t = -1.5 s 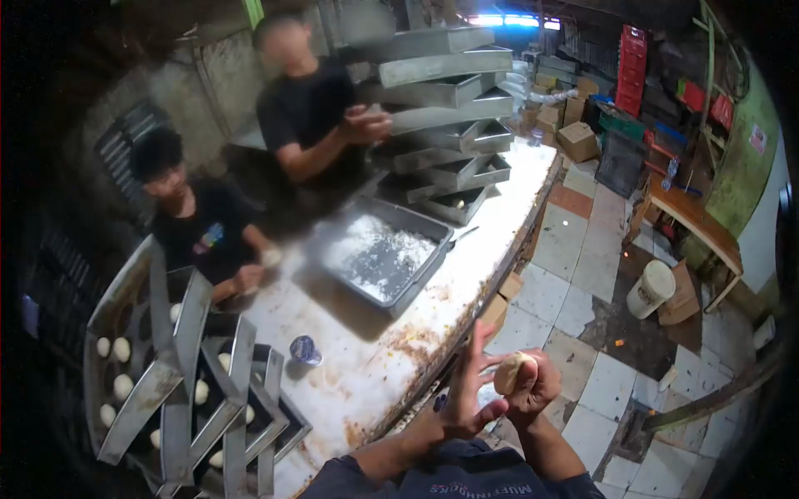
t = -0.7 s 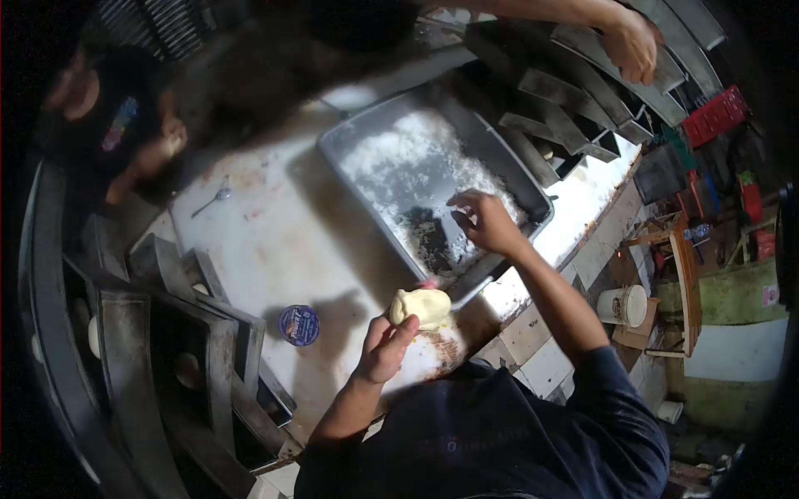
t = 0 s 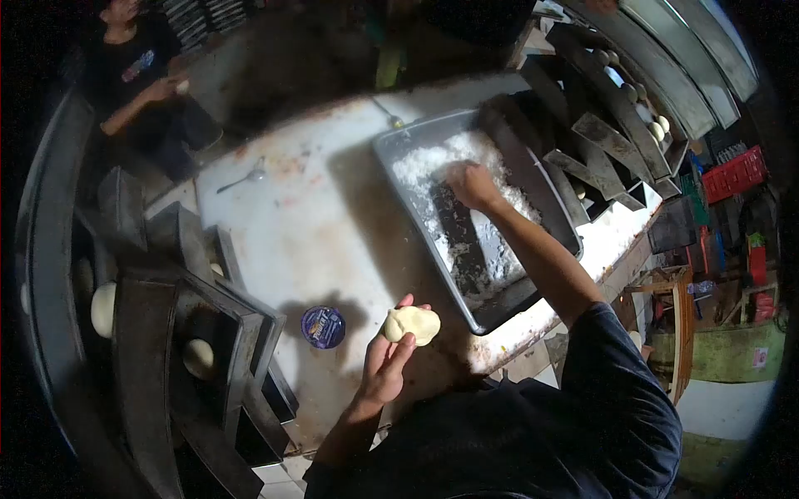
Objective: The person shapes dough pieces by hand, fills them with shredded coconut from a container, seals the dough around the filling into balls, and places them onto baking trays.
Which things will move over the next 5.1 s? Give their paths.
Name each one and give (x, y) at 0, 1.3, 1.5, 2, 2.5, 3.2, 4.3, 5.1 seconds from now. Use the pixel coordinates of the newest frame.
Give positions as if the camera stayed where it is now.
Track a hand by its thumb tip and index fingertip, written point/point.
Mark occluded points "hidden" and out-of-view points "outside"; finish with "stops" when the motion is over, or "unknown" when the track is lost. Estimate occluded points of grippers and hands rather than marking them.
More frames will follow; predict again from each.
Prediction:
pale dough piece: (412, 326) (497, 391) (503, 449) outside outside outside hidden hidden
left hand: (411, 332)/(408, 297) (528, 436)/(528, 397) (540, 468)/(538, 466) outside unknown
right hand: (451, 174)/(453, 174) (553, 410)/(543, 393) (544, 481)/(547, 467) outside unknown

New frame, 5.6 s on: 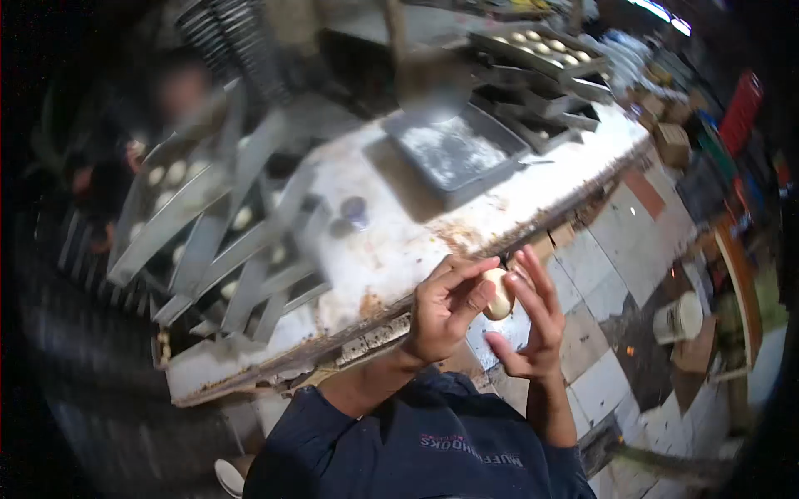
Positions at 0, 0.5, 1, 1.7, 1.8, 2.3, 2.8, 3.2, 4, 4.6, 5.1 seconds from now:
pale dough piece: (496, 293) (548, 181) (420, 157) (395, 187) (397, 184) (419, 155) (422, 156) (445, 176) (304, 431) (210, 436) (213, 290)
left hand: (492, 288)/(497, 259) (553, 170)/(549, 164) (412, 147)/(423, 146) (389, 180)/(388, 181) (392, 177)/(391, 178) (410, 146)/(414, 145) (417, 152)/(422, 150) (467, 186)/(431, 167) (332, 419)/(276, 413) (223, 443)/(174, 392) (242, 254)/(236, 249)
right hand: (499, 318)/(516, 268) (558, 153)/(545, 157) (442, 134)/(437, 131) (432, 152)/(426, 148) (438, 152)/(427, 149) (445, 136)/(436, 134) (447, 155)/(434, 141) (460, 170)/(459, 166) (317, 445)/(294, 428) (208, 432)/(194, 422) (176, 287)/(153, 282)

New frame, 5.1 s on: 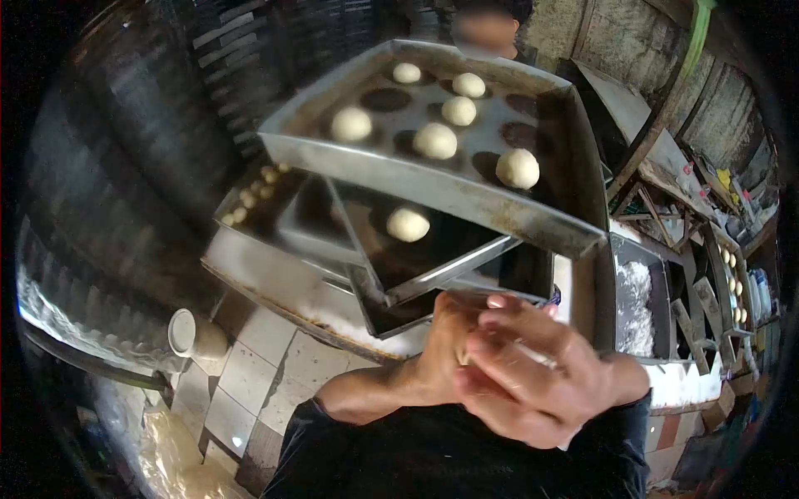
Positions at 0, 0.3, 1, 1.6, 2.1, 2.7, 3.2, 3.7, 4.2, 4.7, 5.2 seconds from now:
pale dough piece: (464, 354) (575, 113) (534, 132) stops
pale dough piece: hidden hidden hidden (251, 276) (582, 473) (643, 349) (613, 304) (604, 296) (627, 303) (635, 323) (642, 414)
left hand: (519, 335)/(515, 320) (523, 363)/(549, 279) (243, 216)/(234, 210) (264, 283)/(234, 258) (577, 487)/(596, 455) (641, 353)/(644, 357) (614, 297)/(611, 295) (605, 290)/(600, 285) (626, 296)/(625, 294) (636, 312)/(635, 306) (636, 430)/(633, 384)
right hand: (469, 368)/(461, 358) (576, 84)/(554, 96) (617, 176)/(654, 187) (507, 434)/(529, 406) (573, 494)/(609, 477) (665, 335)/(656, 333) (613, 277)/(609, 267) (611, 295)/(605, 282) (643, 312)/(644, 297) (657, 333)/(656, 323) (648, 422)/(654, 418)

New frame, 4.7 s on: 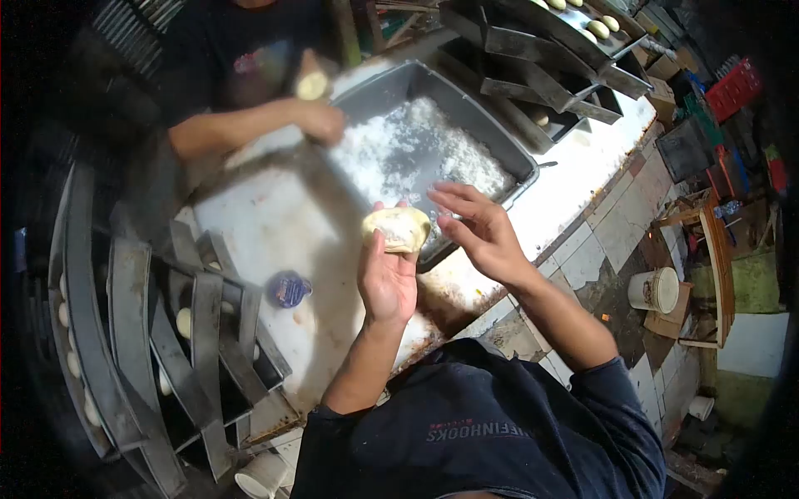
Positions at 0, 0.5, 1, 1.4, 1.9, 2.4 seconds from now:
pale dough piece: (397, 230) (446, 451) outside outside outside outside
left hand: (373, 228)/(380, 200) (452, 472)/(394, 418) outside outside outside outside
right hand: (444, 216)/(432, 197) (474, 452)/(480, 447) outside outside outside outside

